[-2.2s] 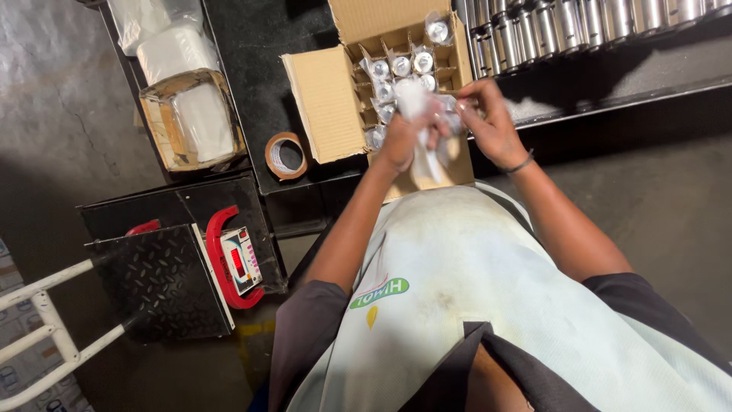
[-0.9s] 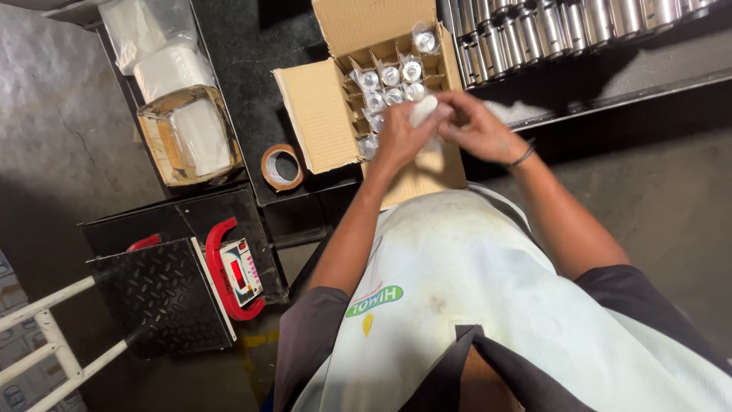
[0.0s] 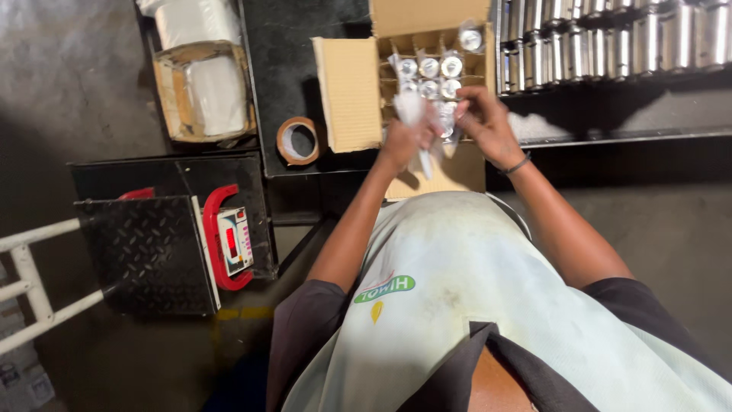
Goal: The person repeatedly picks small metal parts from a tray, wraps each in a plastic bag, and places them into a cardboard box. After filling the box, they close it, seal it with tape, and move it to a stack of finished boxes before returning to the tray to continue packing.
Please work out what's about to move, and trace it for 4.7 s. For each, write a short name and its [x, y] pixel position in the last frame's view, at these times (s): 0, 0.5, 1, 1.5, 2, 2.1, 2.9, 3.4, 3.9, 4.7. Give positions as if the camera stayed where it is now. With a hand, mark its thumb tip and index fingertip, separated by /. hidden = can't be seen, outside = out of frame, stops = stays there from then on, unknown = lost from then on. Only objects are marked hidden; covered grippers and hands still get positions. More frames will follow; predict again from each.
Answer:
folded bundle of plastic bags: [415, 128] [368, 172] [399, 144] [392, 107] [414, 119] [435, 134] [370, 161] [409, 108] [387, 106] [373, 152]
shiny metal cylinder: [448, 124] [392, 112] hidden hidden hidden hidden [392, 118] stops
shiny metal cylinder: hidden hidden hidden hidden [452, 117] [447, 120] [392, 95] stops
shiny metal cylinder: hidden hidden hidden hidden hidden hidden hidden hidden [545, 6] [409, 146]
clear plastic bag: [446, 126] [391, 112] hidden hidden hidden hidden hidden hidden hidden hidden
clear plastic bag: hidden hidden [433, 123] [418, 99] [426, 86] [415, 108] [392, 95] stops
clear plastic bag: hidden hidden hidden hidden hidden hidden hidden [435, 127] [422, 111] [401, 136]
left hand: [432, 114]/[439, 109] [368, 141]/[377, 135] [396, 108]/[406, 102] [410, 109]/[408, 105] [430, 118]/[429, 112] [440, 126]/[438, 117] [379, 139]/[380, 129] [426, 112]/[423, 109] [406, 100]/[397, 106] [365, 114]/[370, 124]
right hand: [458, 118]/[459, 99] [386, 114]/[392, 92] [441, 93]/[442, 102] [533, 89]/[557, 69] [478, 124]/[475, 121] [461, 129]/[461, 114] [397, 99]/[394, 84] [441, 124]/[449, 99] [522, 10]/[544, 26] [413, 121]/[404, 119]

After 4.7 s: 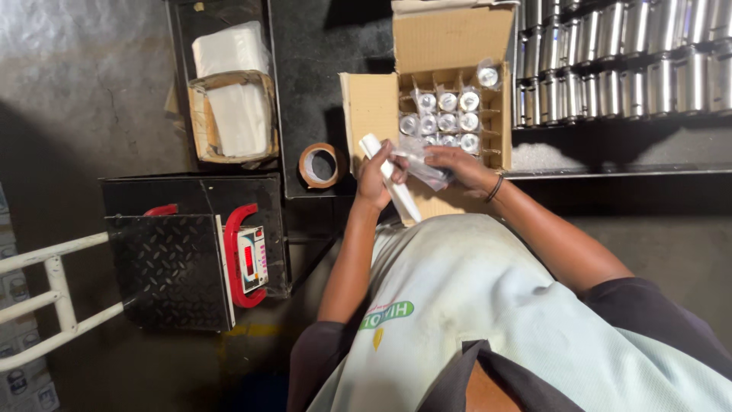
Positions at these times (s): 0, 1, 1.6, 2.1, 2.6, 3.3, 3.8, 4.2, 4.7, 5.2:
folded bundle of plastic bags: [390, 177] [413, 160] [414, 133] [453, 151] [387, 187] [430, 135] [416, 132] [459, 147] [403, 164] [400, 182]
shiny metal cylinder: [426, 173] [408, 105] stops
shiny metal cylinder: hidden hidden hidden [463, 134] [415, 90] [408, 84] stops
shiny metal cylinder: hidden hidden hidden hidden hidden hidden [613, 41] [537, 97] [446, 163] [428, 83]
clear plastic bag: [419, 164] [407, 104] [407, 104] [407, 104] hidden hidden hidden hidden hidden hidden
clear plastic bag: hidden [452, 135] [449, 126] [427, 135] [411, 87] stops
clear plastic bag: hidden hidden hidden hidden hidden [448, 152] [447, 139] [421, 132] [440, 157] [428, 83]
left hand: [384, 142]/[388, 151] [419, 130]/[424, 122] [434, 131]/[427, 132] [448, 149]/[454, 143] [386, 156]/[388, 157] [445, 143]/[441, 141] [435, 129]/[423, 144] [453, 145]/[452, 136] [414, 140]/[420, 142] [403, 160]/[407, 152]
right hand: [430, 149]/[421, 146] [451, 122]/[455, 126] unknown

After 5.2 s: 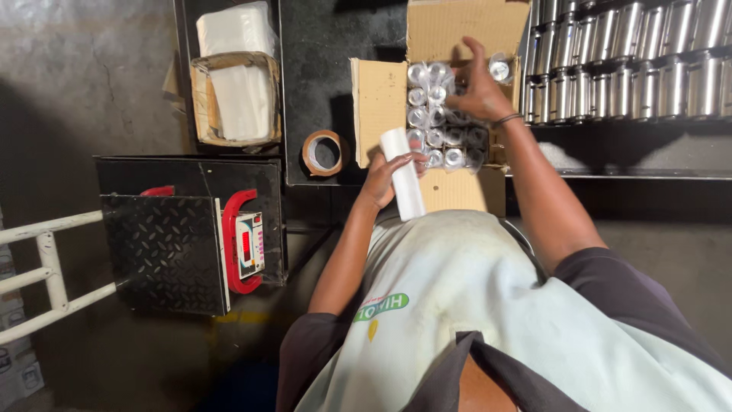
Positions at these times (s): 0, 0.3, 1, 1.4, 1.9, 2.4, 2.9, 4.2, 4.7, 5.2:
folded bundle of plastic bags: [403, 174] [426, 158] [415, 127] [438, 126] [433, 153] [434, 161] [403, 171] [432, 126] [426, 147] [408, 166]
shiny metal cylinder: hidden hidden hidden [556, 81] [469, 155] [471, 143] [473, 73] [457, 74] stops
shiny metal cylinder: hidden hidden hidden hidden hidden hidden hidden [590, 34] [467, 143] [475, 74]
clear plastic bag: hidden hidden [447, 126] [472, 122] [466, 152] [467, 143] [464, 68] [456, 73] [456, 73] hidden
clear plastic bag: hidden hidden hidden hidden hidden hidden hidden [461, 121] [465, 140] [473, 73]
left hand: [408, 152]/[412, 144] [420, 136]/[427, 126] [431, 129]/[423, 127] [456, 122]/[443, 128] [454, 129]/[458, 129] [454, 143]/[457, 145] [413, 145]/[414, 143] [449, 124]/[437, 130] [440, 123]/[444, 129] [419, 135]/[419, 141]
right hand: [448, 98]/[460, 46] [443, 136]/[445, 132] [584, 57]/[623, 38] [563, 82]/[558, 88] [477, 129]/[467, 123] [471, 127]/[464, 110] [474, 82]/[487, 51] [570, 45]/[581, 65] [467, 141]/[463, 122] [459, 64]/[472, 56]

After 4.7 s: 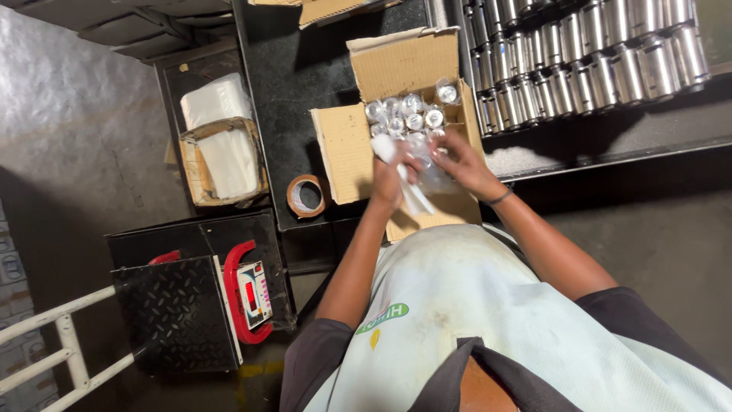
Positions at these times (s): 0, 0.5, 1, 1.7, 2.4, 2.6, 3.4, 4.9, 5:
folded bundle of plastic bags: [400, 173] [389, 193] [397, 179] [427, 167] [409, 149] [420, 151] [399, 193] [426, 152] [429, 152]
shiny metal cylinder: [432, 164] [430, 100] stops
shiny metal cylinder: hidden hidden hidden hidden [636, 71] [511, 145] [467, 170] [461, 171] [461, 171]
shiny metal cylinder: hidden hidden hidden hidden hidden hidden hidden [618, 73] [592, 80]
clear plastic bag: [429, 161] [427, 100] [431, 99] [431, 99] hidden hidden hidden hidden hidden
clear plastic bag: hidden hidden hidden [446, 175] [444, 138] [451, 143] [468, 171] [460, 170] [460, 170]
left hand: [408, 149]/[413, 154] [393, 162]/[395, 168] [391, 159]/[396, 147] [445, 146]/[445, 154] [424, 146]/[424, 152] [438, 148]/[434, 156] [405, 165]/[406, 169] [437, 152]/[432, 155] [442, 149]/[437, 154]
right hand: [435, 161]/[428, 144] [415, 94]/[426, 84] [408, 163]/[415, 154] [440, 166]/[433, 137] [618, 98]/[635, 104] [533, 143]/[520, 150] [466, 181]/[459, 162] [596, 101]/[624, 94] [579, 106]/[588, 105]

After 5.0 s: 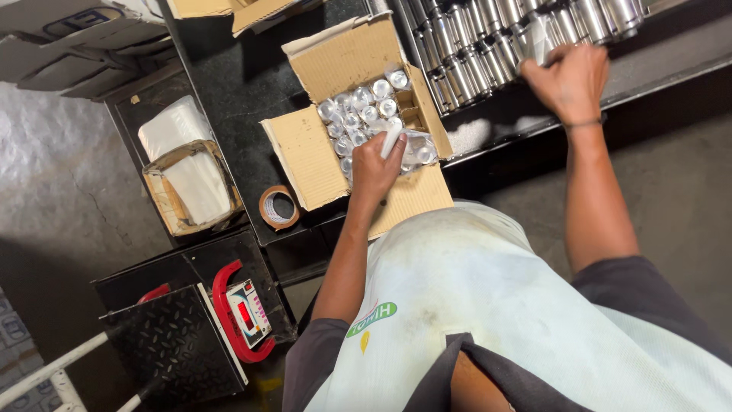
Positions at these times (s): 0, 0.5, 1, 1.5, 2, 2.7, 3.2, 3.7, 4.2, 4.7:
folded bundle of plastic bags: [390, 142] [377, 163] [381, 188] [382, 177] [380, 160] [388, 135] [376, 167] [382, 184] [372, 164] [369, 143]
shiny metal cylinder: [538, 41] [418, 163] [417, 139] stops
shiny metal cylinder: hidden hidden hidden hidden hidden [491, 79] [419, 156] [415, 120] stops
clear plastic bag: hidden hidden hidden hidden [430, 149] [409, 133] [411, 149] [417, 119] stops
clear plastic bag: hidden hidden hidden hidden hidden hidden hidden hidden [421, 147] [395, 135]
left hand: [402, 137]/[399, 143] [385, 137]/[393, 147] [385, 158]/[387, 161] [390, 159]/[388, 152] [402, 136]/[398, 140] [402, 137]/[401, 139] [374, 133]/[381, 140] [383, 161]/[391, 155] [386, 137]/[388, 136] [384, 142]/[378, 149]
right hand: [531, 69]/[540, 67] [425, 152]/[421, 154] [427, 148]/[418, 127] [417, 146]/[404, 117] [438, 133]/[442, 124] [508, 81]/[505, 90] [423, 143]/[410, 140] [414, 126]/[413, 104] [423, 133]/[428, 130] [511, 79]/[534, 66]

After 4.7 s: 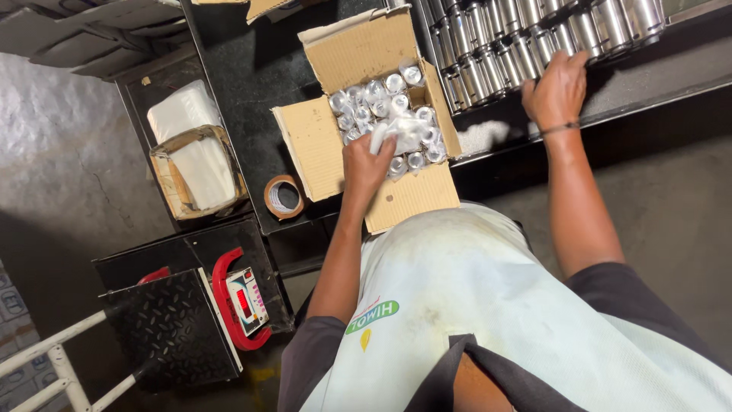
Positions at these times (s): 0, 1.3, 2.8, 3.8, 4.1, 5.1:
cardboard box with dividers: [387, 126] [387, 126] [373, 180] [382, 180] stops
brown tape roll: [284, 197] [284, 197] [284, 197] [284, 197] [284, 197] [364, 170]
folded bundle of plastic bags: [379, 137] [352, 199] [285, 206] [348, 203] [363, 219] [359, 216]
shiny metal cylinder: [568, 42] [435, 93] hidden hidden hidden hidden
clear plastic bag: [405, 130] [435, 93] hidden hidden hidden hidden
left hand: [394, 137]/[387, 144] [361, 193]/[360, 196] [328, 195]/[275, 176] [366, 180]/[361, 157] [399, 197]/[398, 170] [402, 195]/[393, 168]
right hand: [526, 80]/[550, 69] [428, 105]/[445, 71] [389, 198]/[382, 168] [396, 205]/[394, 147] [369, 164]/[380, 147] [384, 175]/[380, 160]

